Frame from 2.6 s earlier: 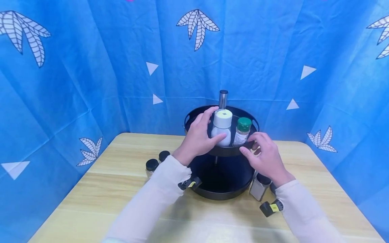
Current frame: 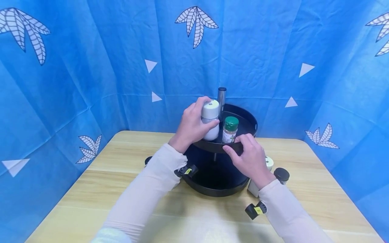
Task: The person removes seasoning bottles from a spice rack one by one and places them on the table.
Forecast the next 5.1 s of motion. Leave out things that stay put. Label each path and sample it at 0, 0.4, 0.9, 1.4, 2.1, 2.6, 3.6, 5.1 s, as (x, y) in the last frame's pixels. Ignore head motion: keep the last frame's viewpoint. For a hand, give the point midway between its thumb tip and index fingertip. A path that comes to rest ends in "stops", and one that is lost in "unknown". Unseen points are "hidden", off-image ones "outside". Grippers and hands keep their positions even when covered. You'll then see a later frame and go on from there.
white seasoning bottle with pale cap: (211, 120) (208, 115) (202, 111) (195, 112) (183, 120) (175, 128) (167, 148) (162, 174)
left hand: (212, 110) (208, 104) (201, 100) (192, 98) (179, 107) (170, 116) (162, 136) (160, 165)

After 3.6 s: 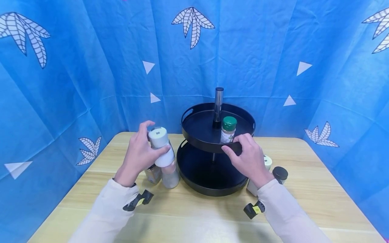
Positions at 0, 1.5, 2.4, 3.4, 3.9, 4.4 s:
white seasoning bottle with pale cap: (162, 146) (157, 172) (162, 186) (162, 195) (162, 195) hidden
left hand: (158, 135) (157, 164) (162, 179) (168, 158) (196, 139) (205, 145)
right hand: (227, 146) (227, 147) (227, 146) (229, 147) (230, 127) (230, 126)

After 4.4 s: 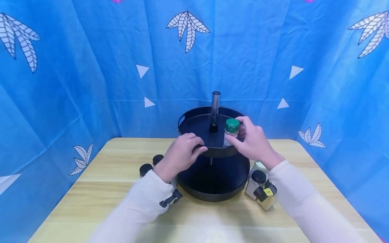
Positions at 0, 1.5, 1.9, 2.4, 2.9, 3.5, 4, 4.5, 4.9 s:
green-capped spice jar: (231, 132) (243, 126) (248, 122) (257, 122) (265, 126) (272, 130) (276, 134) (278, 143) (278, 150)
right hand: (228, 129) (243, 120) (249, 115) (257, 116) (266, 120) (273, 123) (277, 128) (279, 136) (278, 142)

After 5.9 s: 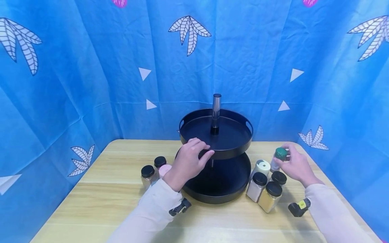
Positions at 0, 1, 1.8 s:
right hand: (276, 154) (271, 161) unknown

